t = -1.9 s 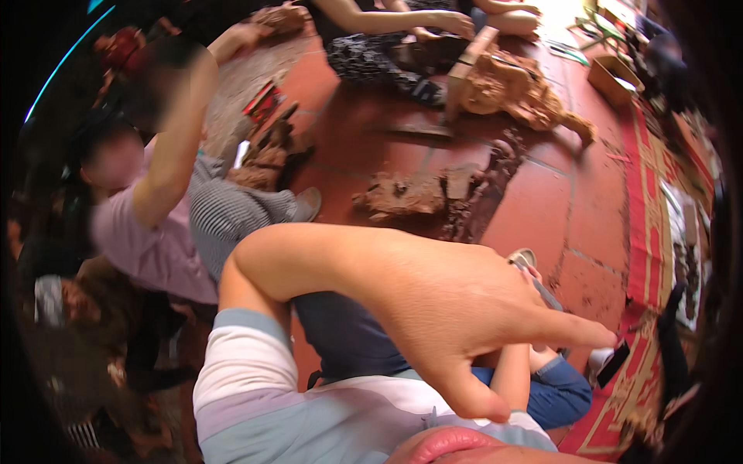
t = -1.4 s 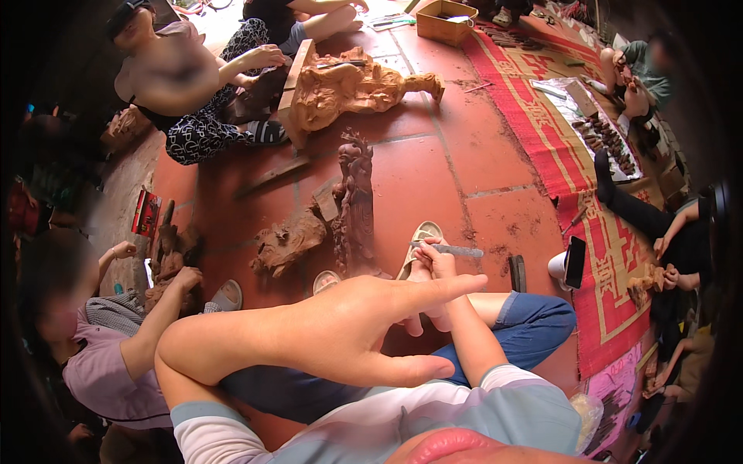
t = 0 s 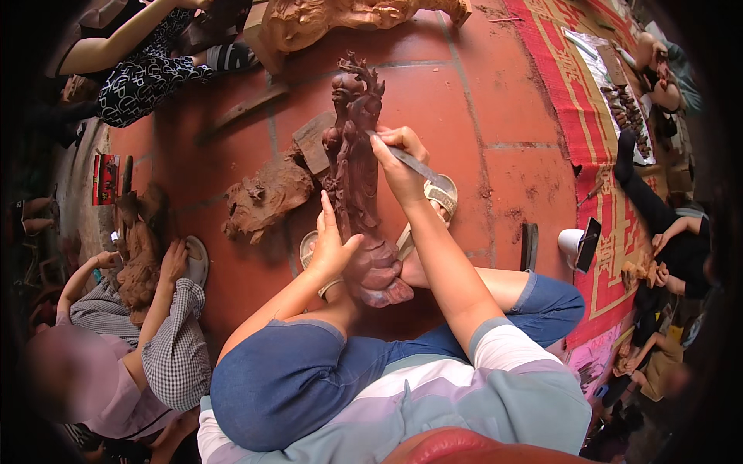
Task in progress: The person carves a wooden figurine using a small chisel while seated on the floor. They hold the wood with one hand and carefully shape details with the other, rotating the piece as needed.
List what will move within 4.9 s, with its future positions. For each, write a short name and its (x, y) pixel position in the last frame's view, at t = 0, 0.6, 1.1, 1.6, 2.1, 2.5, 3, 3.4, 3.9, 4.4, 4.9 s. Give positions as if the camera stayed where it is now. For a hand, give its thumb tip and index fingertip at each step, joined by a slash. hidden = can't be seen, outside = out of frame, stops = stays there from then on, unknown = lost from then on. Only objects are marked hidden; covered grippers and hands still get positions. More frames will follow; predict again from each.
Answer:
flat metal carving chisel: (411, 162) (414, 155) (414, 149) (413, 157) (419, 153) (420, 157) (419, 150) (419, 165) (410, 166) (410, 159) (411, 155)

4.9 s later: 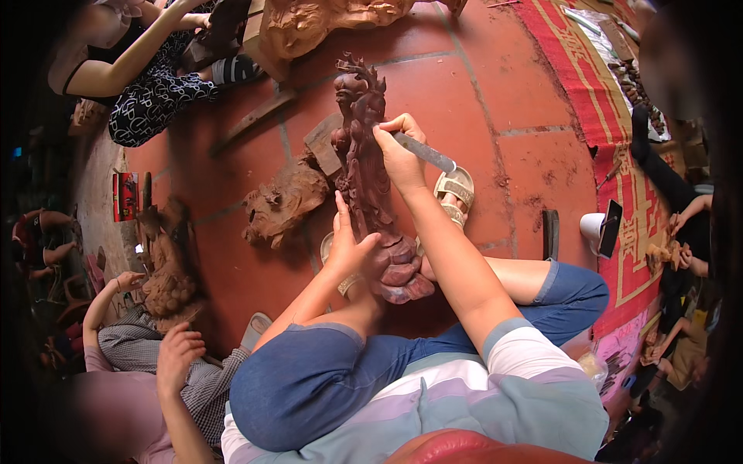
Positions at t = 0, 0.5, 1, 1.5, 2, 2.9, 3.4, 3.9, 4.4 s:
flat metal carving chisel: (420, 150) (427, 155) (431, 160) (434, 144) (434, 135) (428, 141) stops

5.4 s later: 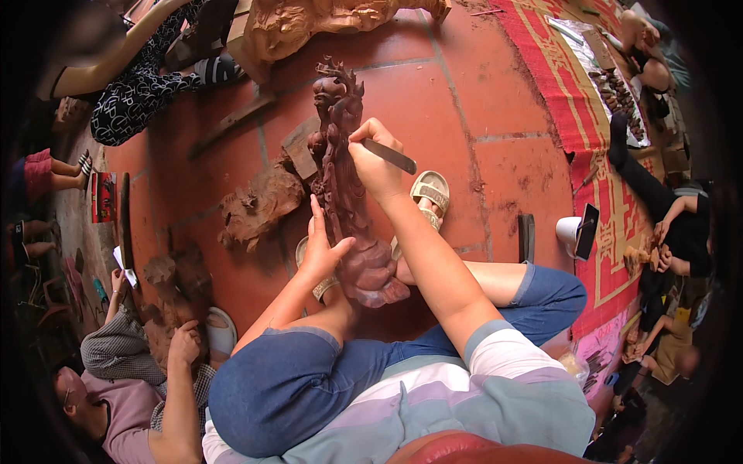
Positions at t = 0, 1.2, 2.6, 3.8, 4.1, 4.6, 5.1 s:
flat metal carving chisel: (385, 153) (404, 147) (407, 142) (404, 142) (401, 145) (400, 142) (470, 215)
right hand: (357, 141)/(360, 139) (359, 131)/(366, 136) (361, 138)/(366, 139) (362, 138)/(364, 138) (364, 140)/(364, 137) (359, 138)/(362, 137) (434, 201)/(440, 202)

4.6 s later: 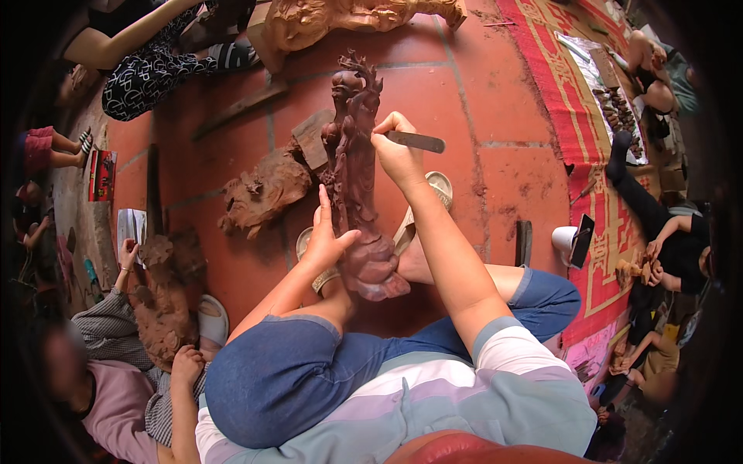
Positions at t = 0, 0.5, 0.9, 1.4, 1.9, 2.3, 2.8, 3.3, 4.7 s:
dark red wooden figurine: (356, 180) (356, 179) (351, 181) (340, 177) (338, 167) stops
flat metal carving chisel: (411, 139) (472, 215) (463, 226) (449, 216) (447, 213) (447, 214) (428, 215) (380, 212) (372, 155)
right hand: (372, 132)/(375, 132) (439, 199)/(444, 201) (434, 210)/(443, 208) (427, 204)/(432, 205) (427, 200)/(429, 203) (430, 214)/(426, 209) (421, 226)/(413, 218) (385, 228)/(382, 203) (377, 171)/(379, 150)

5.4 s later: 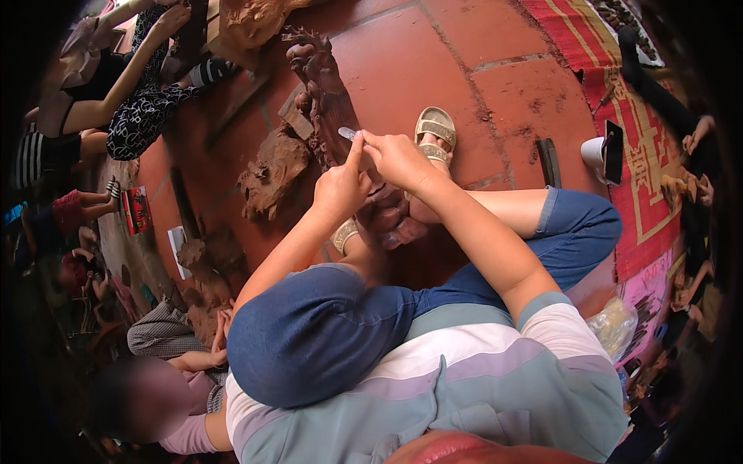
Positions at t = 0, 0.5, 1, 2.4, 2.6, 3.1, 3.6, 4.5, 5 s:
dark red wooden figurine: (339, 125) (339, 125) (339, 125) (341, 144) (339, 142) (340, 141) (344, 138) (346, 151) (352, 153)
flat metal carving chisel: (361, 142) (356, 125) (355, 124) (353, 125) (364, 147) (362, 140) (427, 137) (369, 169) (358, 146)
left hand: (362, 176)/(356, 129) (362, 163)/(353, 117) (357, 163)/(350, 117) (336, 160)/(312, 134) (354, 169)/(300, 138) (358, 159)/(299, 144) (351, 151)/(315, 144) (340, 163)/(338, 156) (343, 164)/(339, 157)
right hand: (367, 146)/(364, 135) (365, 131)/(357, 119) (363, 135)/(361, 123) (363, 138)/(356, 119) (372, 157)/(364, 142) (373, 150)/(365, 138) (434, 164)/(421, 146) (354, 174)/(351, 160) (333, 142)/(336, 136)

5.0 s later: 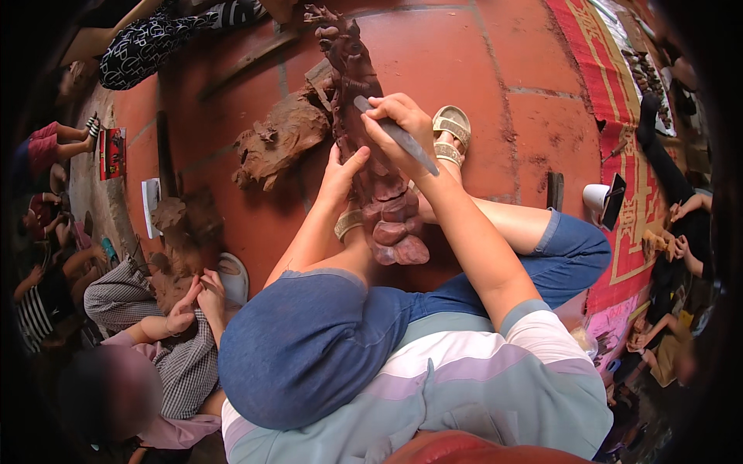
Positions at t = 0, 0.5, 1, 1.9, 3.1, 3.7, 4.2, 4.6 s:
flat metal carving chisel: (396, 135) (417, 163) (428, 161) (429, 156) (435, 132) (426, 135) (433, 119) (431, 127)
left hand: (363, 148)/(356, 139) (364, 149)/(353, 138) (364, 150)/(352, 141) (382, 167)/(325, 138) (381, 165)/(343, 134) stops
right hand: (370, 123)/(375, 117) (386, 149)/(390, 146) (387, 150)/(391, 147) (385, 143)/(390, 143) (392, 134)/(392, 129) (381, 138)/(385, 135) (385, 134)/(392, 129) (383, 134)/(390, 131)

